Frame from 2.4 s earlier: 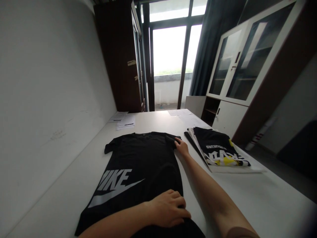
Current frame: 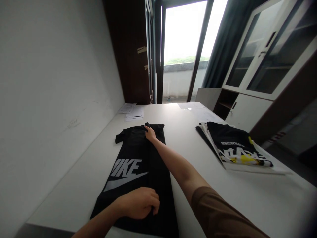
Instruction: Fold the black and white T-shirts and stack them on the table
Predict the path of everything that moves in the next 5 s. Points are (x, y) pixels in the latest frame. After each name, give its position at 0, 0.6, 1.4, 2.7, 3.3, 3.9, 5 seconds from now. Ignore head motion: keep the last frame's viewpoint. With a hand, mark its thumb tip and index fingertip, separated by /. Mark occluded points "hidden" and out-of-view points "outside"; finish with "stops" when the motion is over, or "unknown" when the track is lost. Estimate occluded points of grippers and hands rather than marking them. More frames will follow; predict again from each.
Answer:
black Nike T-shirt: (141, 167) (141, 168) (146, 161) (156, 159) (158, 160) stops
left hand: (147, 207)/(153, 218) (161, 201)/(167, 198) (175, 200)/(181, 184) (146, 155)/(146, 148) (148, 158)/(149, 156) (142, 156)/(142, 148) (146, 155)/(144, 147)
right hand: (146, 132)/(144, 127) (154, 133)/(153, 132) (166, 135)/(164, 134) (149, 138)/(150, 133) (150, 141)/(149, 136) (150, 141)/(149, 136) (135, 132)/(135, 131)

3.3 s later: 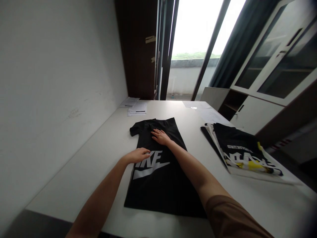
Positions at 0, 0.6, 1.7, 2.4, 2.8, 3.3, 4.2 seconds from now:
left hand: (150, 155)/(151, 153) (144, 152)/(144, 144) (148, 151)/(146, 143) (143, 165)/(143, 153) (144, 165)/(144, 153) (135, 161)/(137, 150) (143, 192)/(150, 172)
right hand: (153, 137)/(151, 132) (152, 137)/(151, 132) (138, 127)/(138, 126) (140, 122)/(140, 124) (137, 129)/(135, 127) (143, 122)/(142, 121) (165, 115)/(162, 115)

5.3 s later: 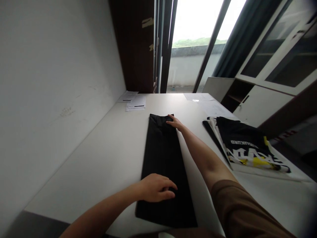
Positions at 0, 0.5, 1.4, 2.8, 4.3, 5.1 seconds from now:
left hand: (174, 198)/(177, 191) (170, 192)/(174, 190) (171, 190)/(174, 187) (169, 189)/(173, 183) stops
right hand: (167, 122)/(168, 116) (172, 123)/(171, 121) (163, 128)/(165, 123) (167, 115)/(168, 116) (164, 121)/(163, 119) (167, 121)/(166, 116)

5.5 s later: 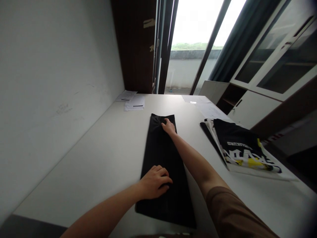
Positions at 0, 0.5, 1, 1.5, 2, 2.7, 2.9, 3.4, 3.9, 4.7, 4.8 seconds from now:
left hand: (168, 188)/(172, 184) (168, 189)/(172, 184) (168, 188)/(172, 184) (168, 188)/(173, 184) (168, 188)/(173, 184) (164, 180)/(169, 178) (158, 170)/(163, 166) (157, 171)/(163, 164) (147, 157)/(152, 154) (149, 159)/(154, 156) (149, 160)/(153, 156)
right hand: (162, 123)/(165, 119) (161, 126)/(159, 123) (161, 123)/(162, 120) (161, 121)/(161, 118) (155, 127)/(158, 122) (173, 143)/(169, 139) (181, 153)/(175, 148) (184, 190)/(169, 175) (174, 197)/(160, 186) (166, 197)/(158, 193) (169, 201)/(161, 196)

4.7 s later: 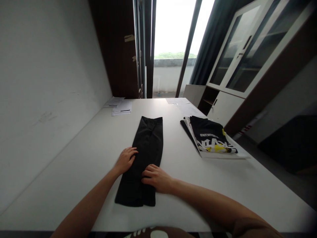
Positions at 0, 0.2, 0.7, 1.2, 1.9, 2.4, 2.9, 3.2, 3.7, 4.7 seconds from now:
black Nike T-shirt: (146, 154) (147, 154) (149, 167) (151, 160) (151, 165) (151, 163) (149, 154) (147, 147) stops
left hand: (134, 156)/(139, 153) (134, 156)/(138, 153) (142, 162)/(146, 159) (141, 158)/(143, 155) (143, 159)/(144, 158) (131, 148)/(137, 147) (134, 134)/(139, 135) (134, 125)/(139, 127) (138, 136)/(137, 130) (146, 143)/(144, 138)
right hand: (148, 185)/(142, 183) (149, 186)/(143, 184) (165, 188)/(153, 189) (156, 149)/(155, 149) (155, 167)/(152, 167) (158, 149)/(156, 149) (157, 132)/(156, 132) (156, 127)/(154, 127) (158, 129)/(158, 124) (151, 135)/(150, 131)

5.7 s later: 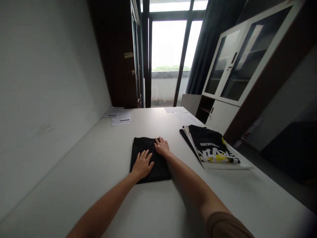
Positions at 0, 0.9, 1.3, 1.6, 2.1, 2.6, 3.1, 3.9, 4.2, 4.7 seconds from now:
black Nike T-shirt: (150, 159) (151, 163) (151, 163) (150, 162) (147, 159) (143, 155) stops
left hand: (154, 163)/(154, 154) (163, 200)/(169, 182) (161, 185)/(164, 171) (154, 174)/(156, 163) (148, 167)/(149, 157) (142, 159)/(141, 152) (135, 155)/(133, 149) (139, 159)/(140, 151) (146, 167)/(149, 158) (152, 175)/(155, 164)
right hand: (155, 143)/(156, 138) (156, 146)/(156, 140) (156, 146)/(156, 140) (156, 146)/(156, 140) (154, 147)/(154, 142) (149, 152)/(148, 145) (145, 156)/(145, 151) (146, 154)/(145, 147) (150, 150)/(148, 146) (152, 149)/(149, 146)

